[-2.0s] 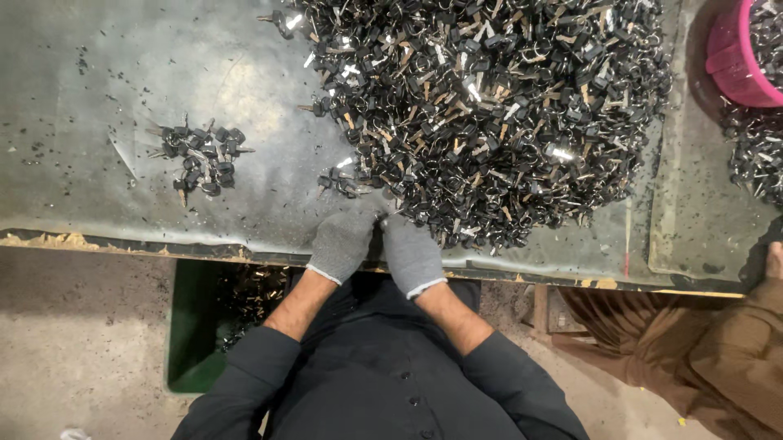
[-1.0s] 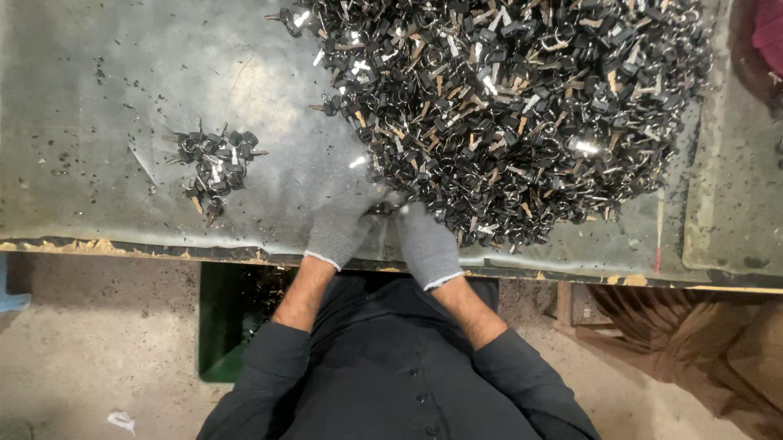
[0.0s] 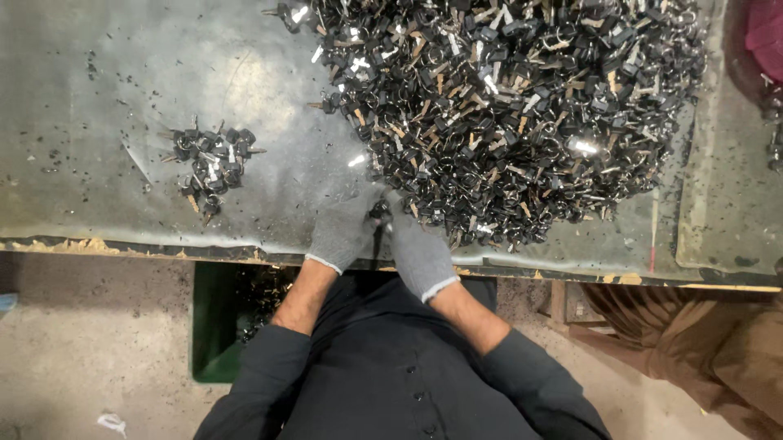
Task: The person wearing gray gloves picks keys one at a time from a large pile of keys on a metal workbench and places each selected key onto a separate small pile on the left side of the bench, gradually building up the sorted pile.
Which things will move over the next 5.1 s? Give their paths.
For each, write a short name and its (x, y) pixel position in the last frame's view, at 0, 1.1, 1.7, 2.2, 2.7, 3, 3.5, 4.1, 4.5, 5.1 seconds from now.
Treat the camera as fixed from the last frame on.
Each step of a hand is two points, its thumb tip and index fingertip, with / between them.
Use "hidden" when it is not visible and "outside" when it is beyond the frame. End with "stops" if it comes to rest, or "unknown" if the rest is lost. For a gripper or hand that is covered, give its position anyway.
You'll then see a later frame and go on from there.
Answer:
left hand: (384, 215)/(392, 176) (379, 210)/(396, 181) (383, 215)/(393, 169) (379, 211)/(383, 191) (372, 218)/(390, 188) (374, 218)/(389, 192) (378, 218)/(386, 204) (375, 221)/(377, 209) (379, 225)/(371, 232) (377, 227)/(370, 232)
right hand: (389, 223)/(393, 194) (383, 215)/(390, 207) (383, 213)/(396, 209) (384, 227)/(387, 207) (391, 226)/(395, 221) (363, 226)/(367, 212) (389, 227)/(397, 220) (378, 224)/(395, 203) (394, 231)/(402, 213) (391, 234)/(398, 227)

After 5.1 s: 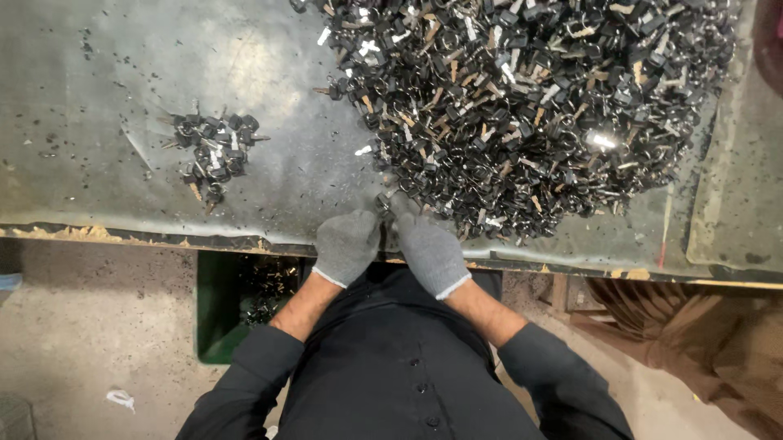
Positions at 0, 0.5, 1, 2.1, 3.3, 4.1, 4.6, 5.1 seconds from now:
black-headed keys on a ring: (385, 205) (388, 206) (388, 226) (395, 211) (392, 210) (400, 208) (260, 146) (260, 146)
black-headed keys on a ring: hidden hidden hidden hidden hidden hidden (407, 186) (399, 211)
left hand: (383, 218)/(376, 222) (388, 218)/(380, 223) (394, 213)/(411, 195) (388, 206)/(404, 186) (385, 211)/(395, 193) (393, 216)/(388, 220) (426, 178)/(403, 175) (392, 205)/(407, 187)
right hand: (397, 224)/(404, 217) (386, 217)/(404, 194) (383, 245)/(389, 227) (398, 217)/(402, 184) (388, 217)/(400, 206) (396, 217)/(405, 190) (400, 234)/(409, 196) (396, 221)/(411, 204)

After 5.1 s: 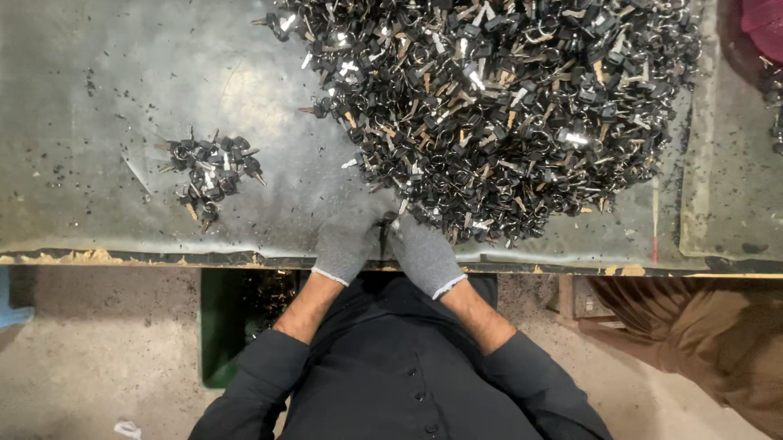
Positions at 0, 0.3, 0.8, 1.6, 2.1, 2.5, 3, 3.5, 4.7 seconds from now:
black-headed keys on a ring: (388, 221) (382, 219) (382, 216) (383, 219) (386, 212) (386, 213) (388, 215) (385, 209) (234, 149)
left hand: (380, 215)/(393, 198) (383, 217)/(392, 196) (377, 215)/(389, 186) (387, 219)/(378, 206) (385, 217)/(386, 213) (386, 219)/(385, 210) (384, 218)/(393, 186) (377, 223)/(385, 208) (397, 176)/(389, 155)
right hand: (385, 232)/(400, 215) (382, 230)/(397, 216) (385, 226)/(394, 211) (383, 237)/(393, 222) (393, 226)/(397, 200) (395, 223)/(404, 203) (388, 230)/(397, 224) (385, 220)/(395, 196) (384, 236)/(393, 200)

